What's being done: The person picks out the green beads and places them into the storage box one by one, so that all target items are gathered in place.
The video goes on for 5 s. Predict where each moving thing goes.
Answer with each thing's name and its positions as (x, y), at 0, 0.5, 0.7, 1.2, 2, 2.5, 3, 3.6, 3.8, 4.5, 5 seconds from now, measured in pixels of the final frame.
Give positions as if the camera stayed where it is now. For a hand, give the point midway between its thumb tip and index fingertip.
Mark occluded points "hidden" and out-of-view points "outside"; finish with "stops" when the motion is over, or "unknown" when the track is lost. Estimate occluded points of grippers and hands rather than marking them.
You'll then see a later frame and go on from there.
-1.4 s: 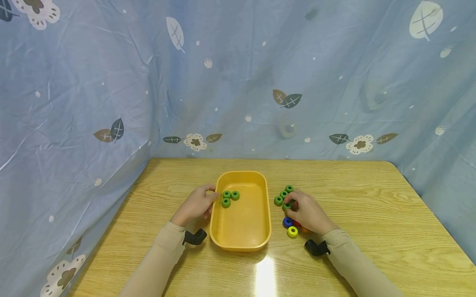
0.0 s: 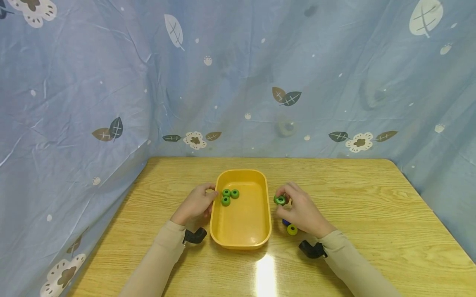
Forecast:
green ring bead: (281, 200) (262, 194) (255, 191) (241, 186) (233, 196) (233, 199) stops
right hand: (279, 204) (262, 197) (255, 194) (239, 189) (231, 200) (231, 202) (232, 202) (232, 195) (234, 195) (249, 194) (268, 193)

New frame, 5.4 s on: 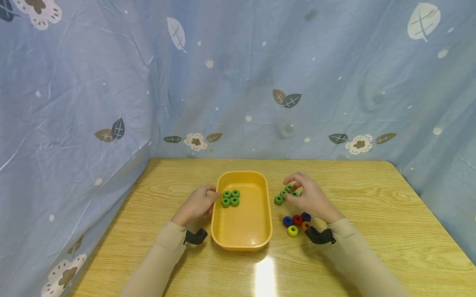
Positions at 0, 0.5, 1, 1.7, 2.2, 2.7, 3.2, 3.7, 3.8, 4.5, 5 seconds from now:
green ring bead: (279, 200) (279, 200) (279, 200) (279, 203) (278, 207) (278, 206) (280, 202) (277, 201) (276, 200) (266, 197) (253, 194)
right hand: (286, 192) (290, 196) (280, 202) (276, 206) (277, 210) (277, 209) (279, 205) (275, 204) (274, 204) (264, 200) (251, 197)

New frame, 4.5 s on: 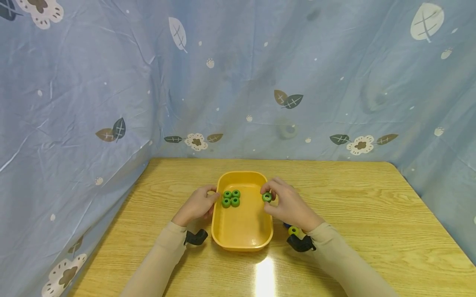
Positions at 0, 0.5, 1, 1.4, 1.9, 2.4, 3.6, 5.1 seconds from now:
green ring bead: (267, 197) (254, 194) (238, 195) (231, 197) (227, 207) stops
right hand: (265, 201) (252, 197) (236, 198) (228, 200) (225, 211) (226, 213) (227, 203) (278, 192)

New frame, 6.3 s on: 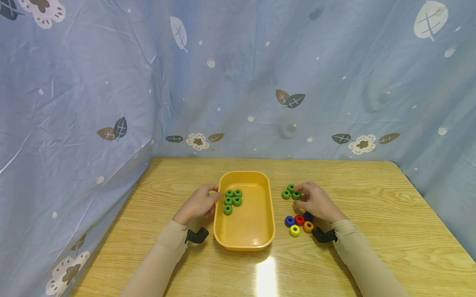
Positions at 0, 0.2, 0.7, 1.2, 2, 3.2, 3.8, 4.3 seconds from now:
green ring bead: (296, 196) (296, 195) (296, 200) (297, 200) (292, 193) (258, 193) (240, 196) (237, 201)
right hand: (295, 199) (294, 199) (297, 203) (297, 202) (291, 197) (257, 196) (239, 199) (235, 205)

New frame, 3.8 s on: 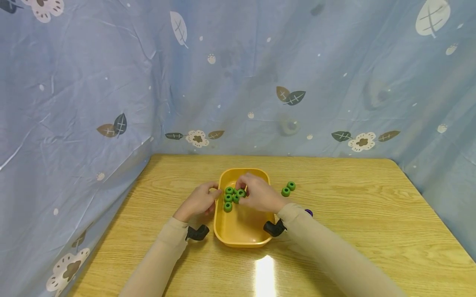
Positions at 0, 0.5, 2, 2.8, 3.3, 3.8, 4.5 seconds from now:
green ring bead: (241, 193) (237, 198) (242, 209) (238, 208) stops
right hand: (240, 197) (235, 203) (241, 214) (239, 209) (237, 201) (245, 196) (272, 184)

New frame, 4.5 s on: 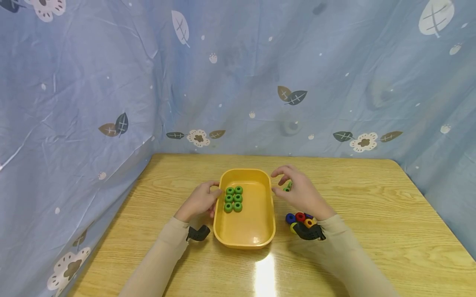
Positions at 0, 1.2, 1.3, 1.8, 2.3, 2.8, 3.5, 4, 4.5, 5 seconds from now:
right hand: (273, 184) (288, 190) (287, 192) (285, 196) (285, 199) (284, 201) (286, 191) (284, 191) (283, 192) (275, 195)

